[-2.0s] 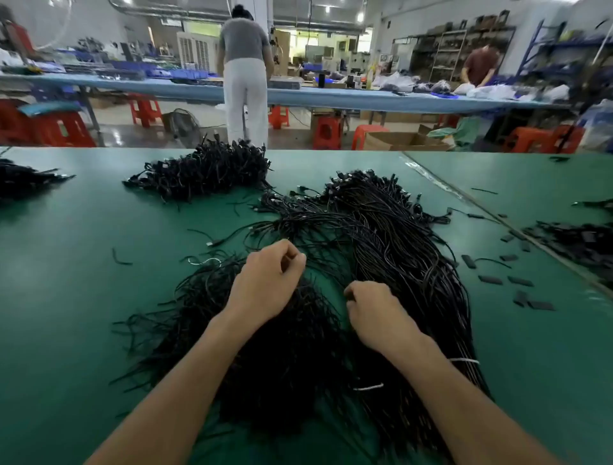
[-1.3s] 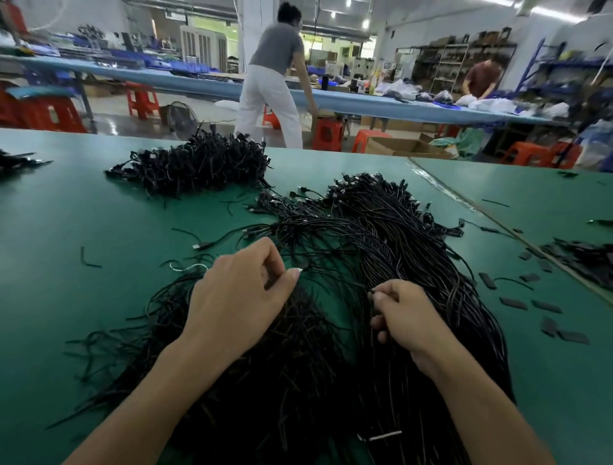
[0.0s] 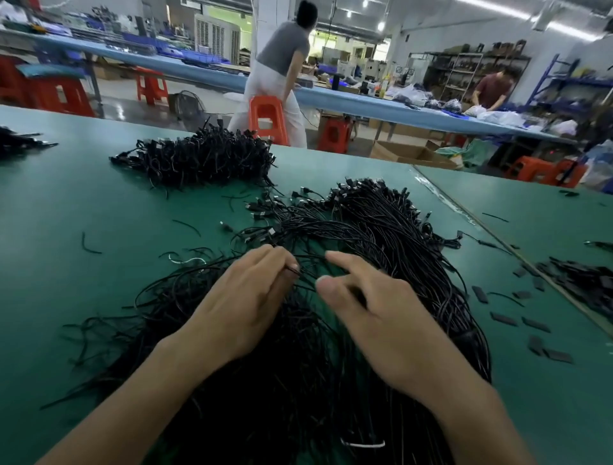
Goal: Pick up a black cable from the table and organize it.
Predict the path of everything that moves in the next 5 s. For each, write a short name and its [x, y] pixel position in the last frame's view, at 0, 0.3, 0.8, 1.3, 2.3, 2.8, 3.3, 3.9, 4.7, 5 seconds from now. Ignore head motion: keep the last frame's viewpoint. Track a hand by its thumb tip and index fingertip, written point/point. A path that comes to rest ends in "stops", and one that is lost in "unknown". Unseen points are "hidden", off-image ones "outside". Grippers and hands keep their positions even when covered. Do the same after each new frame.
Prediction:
black USB cable: [303, 275] [294, 256] [305, 245] [312, 264] [288, 270] [262, 248] [289, 303] [248, 275] [247, 278] [259, 285]
left hand: [296, 262]/[295, 277] [285, 254]/[293, 262] [262, 232]/[263, 238] [257, 241]/[245, 268] [268, 228]/[303, 278] [279, 247]/[305, 231] [303, 261]/[301, 339] [244, 216]/[285, 215] [272, 239]/[252, 286] [263, 232]/[308, 249]
right hand: [319, 275]/[317, 249] [309, 255]/[294, 261] [369, 255]/[356, 259] [376, 281]/[369, 285] [287, 271]/[274, 280] [263, 312]/[259, 308] [292, 287]/[300, 290] [270, 300]/[268, 319] [298, 257]/[286, 268] [304, 283]/[288, 289]

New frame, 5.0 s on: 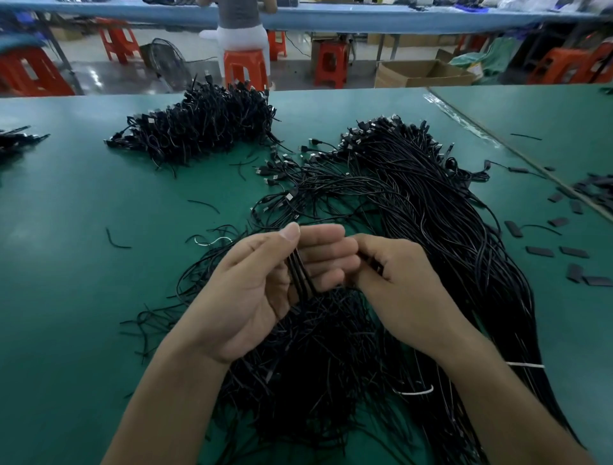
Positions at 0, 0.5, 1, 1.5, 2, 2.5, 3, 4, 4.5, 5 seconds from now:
black USB cable: [300, 274] [288, 259] [304, 291] [288, 300] [287, 280] [258, 240] [254, 239] [280, 247] [289, 266] [300, 286]
black twist tie: hidden hidden hidden hidden hidden hidden [347, 259] [286, 264] hidden hidden
left hand: [297, 224]/[346, 233] [268, 215]/[307, 204] [318, 240]/[343, 285] [318, 250]/[296, 303] [288, 223]/[329, 247] [250, 204]/[249, 264] [232, 201]/[266, 263] [262, 206]/[298, 265] [291, 248]/[293, 287] [346, 330]/[317, 315]
right hand: [342, 261]/[328, 271] [319, 283]/[315, 289] [317, 269]/[318, 269] [315, 268]/[317, 265] [287, 245]/[297, 246] [306, 333]/[344, 315] [357, 253]/[367, 271] [290, 266]/[288, 266] [288, 281]/[288, 279] [290, 273]/[293, 275]

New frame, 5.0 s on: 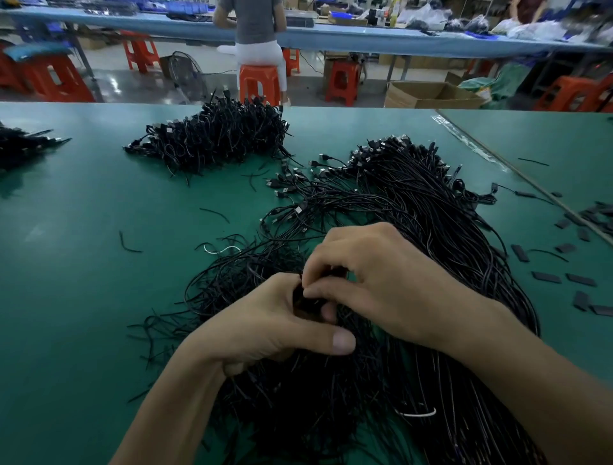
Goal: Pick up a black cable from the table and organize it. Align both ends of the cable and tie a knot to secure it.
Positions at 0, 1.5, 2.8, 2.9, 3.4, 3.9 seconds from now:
black USB cable: [308, 300] [296, 302] [315, 237] [312, 243] [329, 259] [315, 243]
left hand: [352, 346]/[324, 329] [325, 266]/[333, 273] [333, 257]/[294, 211] [330, 257]/[301, 208] [310, 269]/[332, 260] [309, 238]/[328, 244]
right hand: [300, 286]/[302, 289] [343, 232]/[313, 257] [327, 251]/[350, 248] [328, 251]/[351, 247] [330, 242]/[354, 244] [318, 259]/[333, 261]

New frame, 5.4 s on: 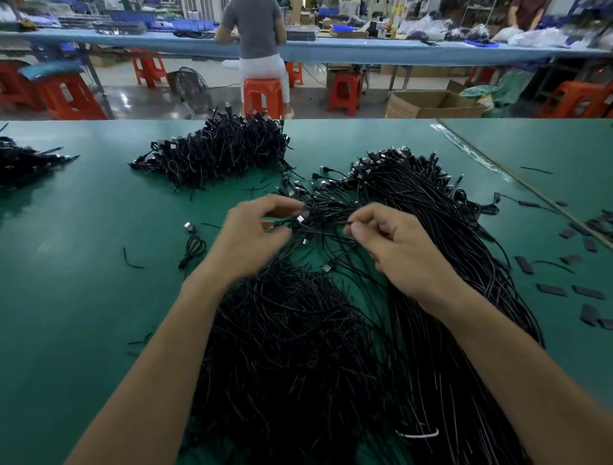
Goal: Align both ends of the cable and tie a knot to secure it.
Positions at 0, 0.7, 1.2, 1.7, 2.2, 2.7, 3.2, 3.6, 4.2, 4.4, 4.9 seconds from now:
black USB cable: [324, 222] [296, 232] [309, 251] [297, 283] [303, 304] [263, 278] [303, 306] [270, 270] [304, 314] [296, 341] [315, 300]
left hand: [288, 229]/[304, 204] [269, 202]/[236, 222] [292, 243]/[283, 276] [307, 237]/[350, 278] [312, 241]/[331, 300] [262, 213]/[289, 244] [321, 251]/[334, 322] [249, 217]/[299, 223] [332, 264]/[316, 333] [335, 279]/[310, 336] [308, 245]/[354, 285]
right hand: [352, 223]/[342, 233] [414, 232]/[413, 241] [322, 246]/[320, 265] [315, 260]/[307, 280] [310, 276]/[312, 284] [304, 272]/[311, 297] [312, 269]/[321, 271] [301, 304]/[313, 326] [324, 292]/[336, 281] [325, 293]/[338, 291] [301, 274]/[316, 271]

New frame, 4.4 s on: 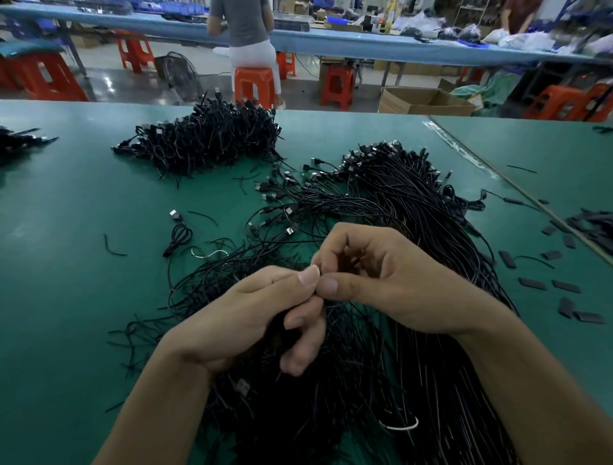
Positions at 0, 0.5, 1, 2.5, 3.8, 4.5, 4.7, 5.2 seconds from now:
black USB cable: [283, 326] [302, 286] [255, 238] [267, 244] [265, 245] [296, 262] [292, 258] [267, 246]
black twist tie: hidden hidden hidden hidden [304, 304] [257, 238] [248, 237] [271, 258]
left hand: [324, 264]/[297, 321] [297, 230]/[342, 273] [237, 201]/[249, 255] [248, 209]/[269, 256] [244, 209]/[269, 254] [285, 224]/[303, 244] [269, 220]/[312, 228] [241, 204]/[297, 237]
right hand: [313, 279]/[327, 277] [290, 259]/[305, 256] [282, 342]/[297, 320] [289, 320]/[310, 327] [331, 305]/[322, 298] [308, 246]/[283, 249] [302, 265]/[291, 281] [283, 271]/[285, 268]

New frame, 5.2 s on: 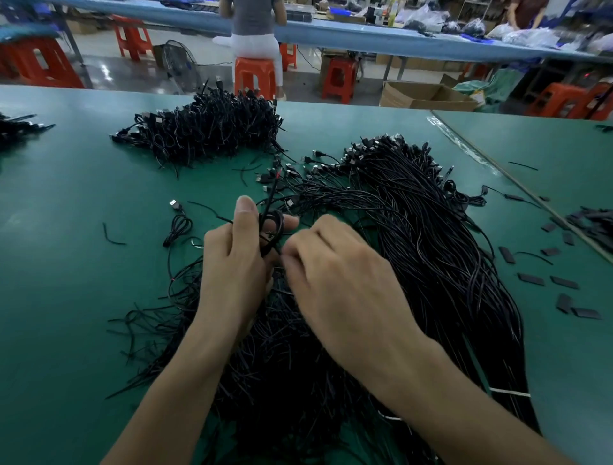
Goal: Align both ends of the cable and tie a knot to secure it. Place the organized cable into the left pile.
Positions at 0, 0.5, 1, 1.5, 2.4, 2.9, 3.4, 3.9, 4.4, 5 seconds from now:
black USB cable: [270, 235] [276, 254] [282, 274] [298, 285] [301, 213] [303, 238] [321, 209] [302, 247] [331, 217] [310, 248]
black twist tie: [274, 247] [279, 255] [285, 264] [291, 250] [301, 226] [314, 236] [326, 233] [332, 235] [337, 237] [320, 253]
left hand: [245, 192]/[300, 226] [282, 246]/[279, 285] [330, 302]/[307, 308] [333, 294]/[321, 303] [302, 225]/[297, 216] [310, 223]/[310, 199] [308, 242]/[330, 237] [308, 225]/[324, 224] [315, 240]/[341, 278] [327, 256]/[332, 247]
right hand: [286, 261]/[288, 258] [283, 270]/[281, 264] [285, 265]/[290, 264] [289, 267]/[296, 268] [302, 222]/[299, 235] [304, 236]/[305, 255] [327, 208]/[325, 225] [306, 246]/[307, 261] [339, 212]/[333, 231] [318, 259]/[307, 265]

